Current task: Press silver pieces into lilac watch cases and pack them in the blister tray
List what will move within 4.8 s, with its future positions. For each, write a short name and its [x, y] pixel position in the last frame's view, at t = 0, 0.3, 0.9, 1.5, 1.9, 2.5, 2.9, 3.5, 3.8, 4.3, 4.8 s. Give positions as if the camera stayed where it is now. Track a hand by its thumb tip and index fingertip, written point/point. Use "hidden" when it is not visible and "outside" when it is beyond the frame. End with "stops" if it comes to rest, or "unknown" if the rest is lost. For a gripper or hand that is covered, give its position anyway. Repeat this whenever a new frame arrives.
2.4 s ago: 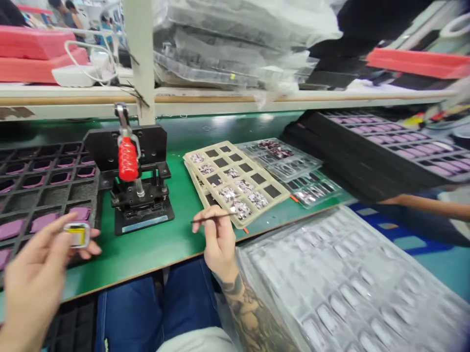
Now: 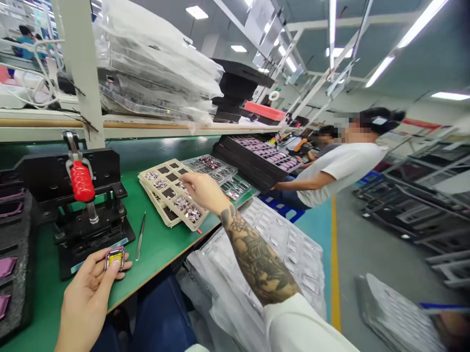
red press lever: [82, 182] [82, 182] [82, 182] [82, 182] [82, 182] [82, 182] [82, 182] [82, 182] [82, 182] [92, 151] [66, 75]
lilac watch case: [115, 259] [117, 259] [125, 262] [113, 271] [112, 270] [112, 268] [102, 257] [115, 255] [111, 255] [120, 264] [77, 296]
lilac watch back cover: hidden hidden hidden hidden hidden [233, 256] [113, 253] [115, 253] [110, 252] [120, 262] [76, 294]
left hand: [119, 258]/[115, 249] [121, 258]/[118, 249] [131, 262]/[133, 259] [124, 266]/[125, 269] unknown
right hand: [186, 186]/[178, 185] [191, 195]/[188, 193] [133, 246]/[129, 247] [116, 283]/[105, 267] [236, 249]/[229, 242] [238, 254]/[237, 247] [121, 261]/[112, 249] [121, 249]/[116, 249] [123, 241]/[119, 233] [53, 143]/[36, 130] [106, 237]/[82, 229]

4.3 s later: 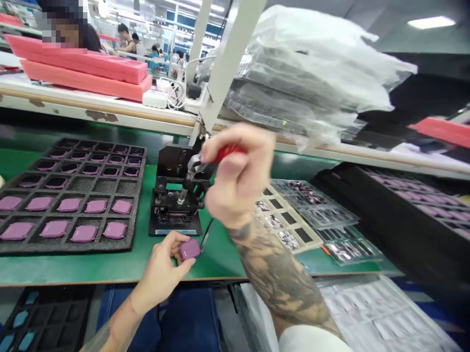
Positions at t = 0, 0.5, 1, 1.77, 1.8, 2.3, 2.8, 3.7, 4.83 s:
black tweezers: [206, 235] [206, 235] [206, 235] [206, 235] [206, 235] [206, 235] [203, 239] [231, 235] [218, 241]
red press lever: [226, 153] [231, 84] [231, 84] [230, 87] [229, 88] [210, 170] stops
lilac watch case: [189, 250] [163, 256] [171, 213] [176, 206] [176, 206] hidden hidden hidden hidden
lilac watch back cover: [189, 248] [163, 254] [171, 213] [176, 205] [176, 205] hidden hidden hidden hidden
lilac watch case: hidden [174, 205] [206, 223] [127, 185] [127, 181] [129, 182] stops
lilac watch case: [56, 182] [56, 182] [56, 182] [56, 182] [56, 182] [56, 182] [61, 175] [181, 230] [186, 238]
left hand: [195, 256]/[193, 242] [164, 264]/[167, 244] [169, 219]/[173, 209] [127, 189]/[131, 181] [127, 185]/[131, 179] [133, 190]/[139, 187] [48, 177]/[52, 175] [181, 229]/[177, 219] [187, 242]/[186, 228]
right hand: [233, 145]/[211, 130] [183, 221]/[170, 205] [206, 232]/[203, 215] [254, 100]/[239, 89] [257, 79]/[230, 77] [204, 194]/[212, 177] [215, 241]/[202, 237] [223, 232]/[226, 233] [204, 237]/[198, 235]

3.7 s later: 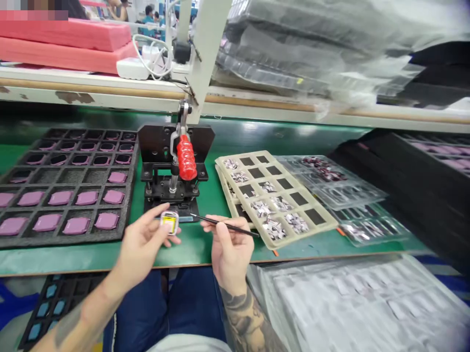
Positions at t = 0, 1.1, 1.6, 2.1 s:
black tweezers: [226, 225] [212, 231] [204, 231] [211, 224]
lilac watch case: [170, 223] [179, 230] stops
left hand: [170, 221]/[169, 210] [180, 233]/[180, 218] unknown
right hand: [217, 222]/[221, 223] [197, 228]/[191, 226] [196, 240]/[189, 228] [213, 231]/[203, 222]

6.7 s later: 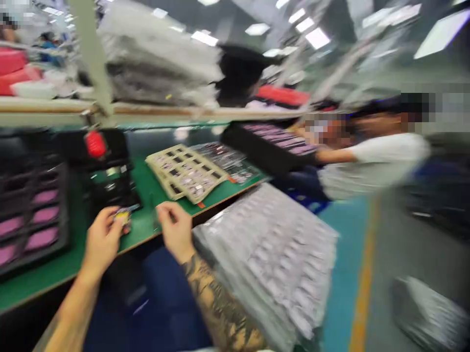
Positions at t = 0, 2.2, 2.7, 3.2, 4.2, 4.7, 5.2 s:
red press lever: [95, 144] [95, 144] [95, 144] [95, 144] [95, 144] [91, 115] [87, 84]
lilac watch case: [123, 217] hidden hidden [132, 217] [126, 212] [128, 210] [131, 223]
lilac watch back cover: hidden hidden hidden [191, 213] [126, 210] [128, 210] [131, 222]
right hand: [159, 210]/[157, 211] [149, 233]/[152, 219] [271, 225]/[276, 224] [199, 212]/[196, 205] [133, 207]/[126, 206] unknown

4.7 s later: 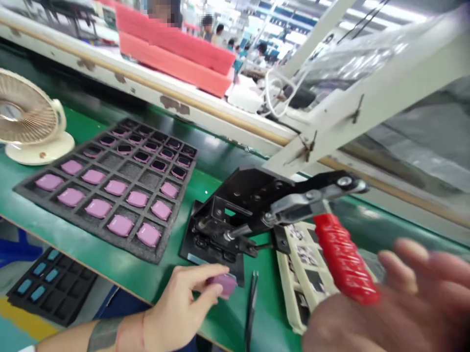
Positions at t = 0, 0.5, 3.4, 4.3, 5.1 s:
black tweezers: [251, 309] [251, 309] outside [243, 313] [255, 309]
red press lever: [265, 229] [346, 270] stops
lilac watch case: [222, 286] [223, 325] hidden hidden hidden
lilac watch back cover: [222, 284] [223, 322] hidden hidden hidden
lilac watch case: [92, 152] [92, 152] hidden [208, 272] [203, 264]
left hand: [223, 289]/[229, 269] [219, 338]/[223, 312] unknown

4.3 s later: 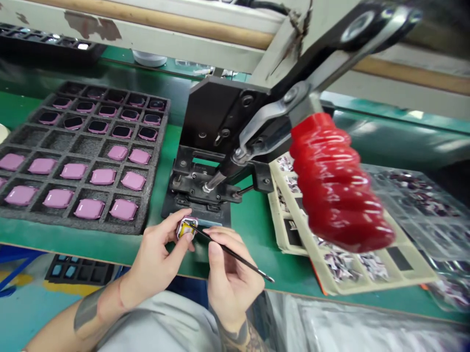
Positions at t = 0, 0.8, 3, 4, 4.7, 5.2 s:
black tweezers: [231, 253] [242, 247] [243, 221] stops
red press lever: [338, 186] [338, 186] [338, 186] [338, 186] [445, 64] hidden
lilac watch case: [187, 229] [179, 222] [163, 234] [190, 234] [197, 257] [162, 263]
lilac watch back cover: hidden hidden hidden [191, 231] [201, 240] [173, 241]
left hand: [191, 231]/[193, 212] [187, 226]/[183, 202] [189, 228]/[187, 209] [186, 235]/[194, 218] [203, 253]/[205, 229] [165, 249]/[178, 224]
right hand: [212, 243]/[210, 236] [228, 241]/[228, 234] unknown

